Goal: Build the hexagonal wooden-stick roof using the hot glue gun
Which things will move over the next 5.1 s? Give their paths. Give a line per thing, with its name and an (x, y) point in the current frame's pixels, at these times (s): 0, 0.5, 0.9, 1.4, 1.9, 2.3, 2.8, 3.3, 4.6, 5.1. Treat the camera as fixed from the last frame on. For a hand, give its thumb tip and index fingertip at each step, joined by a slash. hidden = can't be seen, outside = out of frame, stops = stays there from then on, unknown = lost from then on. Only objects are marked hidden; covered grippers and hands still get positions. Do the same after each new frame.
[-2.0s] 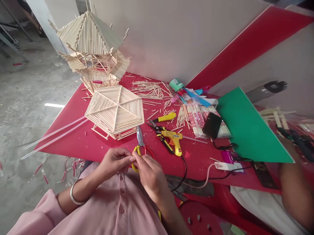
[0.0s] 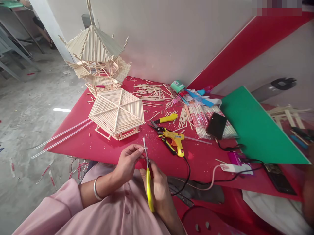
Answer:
scissors with yellow and red handles: (148, 168) (148, 170) (150, 151) (147, 150) stops
short wooden stick piece: (143, 149) (139, 147) (138, 145) (132, 146) (132, 132) (143, 122) (143, 118) stops
left hand: (144, 148)/(143, 151) (141, 147)/(139, 150) (137, 145)/(137, 149) (128, 147)/(132, 148) (101, 134)/(104, 131) (128, 112)/(139, 108) (141, 115)/(150, 112) (143, 118)/(150, 115) (140, 114)/(141, 120) (141, 116)/(142, 120)
right hand: (142, 168)/(142, 164) (142, 167)/(142, 169) (151, 157)/(153, 151) (133, 147)/(133, 149) (134, 135)/(133, 133) (145, 124)/(145, 121) (144, 122)/(143, 121) stops

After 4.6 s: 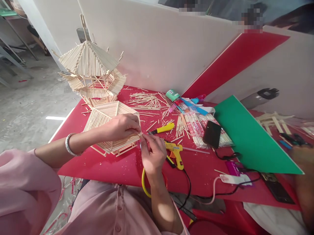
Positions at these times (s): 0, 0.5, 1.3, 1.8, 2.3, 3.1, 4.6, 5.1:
yellow hot glue gun: (176, 150) (176, 150) (176, 150) (176, 150) (174, 148) (169, 140) (167, 140) (165, 138)
left hand: (138, 129)/(139, 135) (139, 131)/(139, 135) (138, 131)/(139, 135) (140, 132)/(140, 135) (142, 131)/(138, 138) (142, 123)/(142, 125) (138, 125)/(137, 128) (138, 125)/(137, 128)
right hand: (142, 137)/(141, 135) (143, 138)/(140, 135) (142, 141)/(140, 136) (152, 144)/(149, 139) (178, 160)/(179, 153) (159, 148)/(167, 153) (164, 146)/(167, 148) (163, 145)/(166, 147)

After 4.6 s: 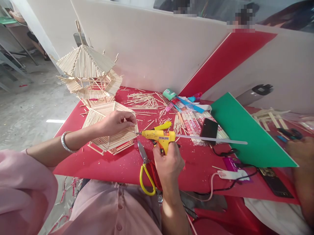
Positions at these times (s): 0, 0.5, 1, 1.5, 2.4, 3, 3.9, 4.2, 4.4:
yellow hot glue gun: (163, 137) (161, 135) (163, 138) (170, 144) (167, 152) (171, 155) stops
left hand: (134, 123)/(133, 126) (133, 123)/(133, 126) (134, 124)/(133, 127) (133, 123)/(133, 126) (134, 129)/(132, 128) (135, 134)/(135, 132) (136, 124)/(137, 126) (133, 126)/(136, 127) (137, 130)/(139, 133)
right hand: (160, 144)/(163, 145) (159, 143)/(162, 144) (163, 146)/(163, 149) (157, 150)/(169, 157) (167, 153)/(165, 148) (139, 133)/(137, 132) (141, 132)/(140, 131) (142, 133)/(141, 135) (143, 130)/(141, 133)

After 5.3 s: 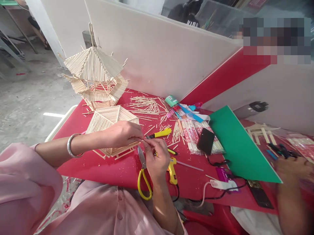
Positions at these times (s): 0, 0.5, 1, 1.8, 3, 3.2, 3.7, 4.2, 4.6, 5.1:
left hand: (140, 137)/(141, 141) (136, 131)/(141, 133) (136, 132)/(140, 134) (136, 133)/(140, 137) (134, 135)/(139, 142) (132, 128)/(135, 132) (92, 125)/(89, 131) (82, 131)/(83, 130) (84, 134)/(91, 132) (88, 134)/(95, 137)
right hand: (145, 142)/(144, 140) (141, 143)/(140, 142) (140, 143)/(140, 141) (140, 143)/(141, 143) (143, 146)/(142, 141) (152, 148)/(151, 152) (151, 151)/(148, 146) (150, 151)/(148, 146) (136, 152)/(136, 148) (132, 151)/(133, 150)

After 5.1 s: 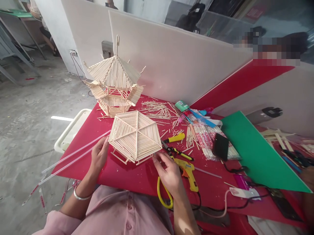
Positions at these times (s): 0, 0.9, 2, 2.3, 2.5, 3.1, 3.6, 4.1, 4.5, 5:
flat hexagonal wooden-stick roof: (136, 131) (129, 129) stops
left hand: (109, 139)/(114, 142) (108, 150)/(113, 150) (130, 176)/(134, 178) (151, 185)/(155, 185) (154, 176)/(159, 176) (170, 157)/(172, 146) (168, 155)/(168, 144) (165, 151)/(164, 143) (164, 150)/(164, 143) (164, 150)/(164, 146)
right hand: (153, 157)/(152, 155) (151, 146)/(148, 142) (171, 148)/(169, 147) (169, 145)/(167, 145) (164, 142)/(162, 142) (168, 131)/(167, 131) (172, 125)/(170, 125) (168, 128)/(170, 128) (169, 129)/(171, 129) (165, 130)/(165, 129)

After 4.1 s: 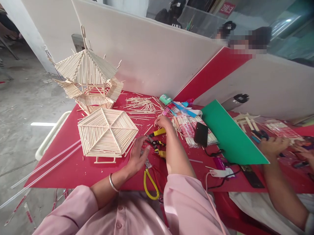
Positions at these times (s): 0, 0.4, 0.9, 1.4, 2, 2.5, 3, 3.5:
scissors with yellow and red handles: (148, 166) (148, 166) (148, 166) (148, 166) (148, 166) (149, 168) (151, 180) (160, 193)
small wooden stick: hidden hidden hidden (148, 145) (146, 165) (136, 156) (140, 160) (140, 160)
left hand: (148, 146)/(148, 138) (147, 145)/(147, 138) (148, 145)/(148, 141) (149, 144)/(149, 146) (146, 163)/(143, 170) (136, 158)/(134, 157) (140, 162)/(139, 164) (139, 162)/(137, 165)
right hand: (153, 123)/(156, 122) (154, 124)/(157, 123) (150, 125)/(151, 123) (150, 126)/(148, 126) (150, 172)/(148, 165) (158, 186)/(155, 167) (145, 189)/(152, 168) (163, 200)/(149, 192)

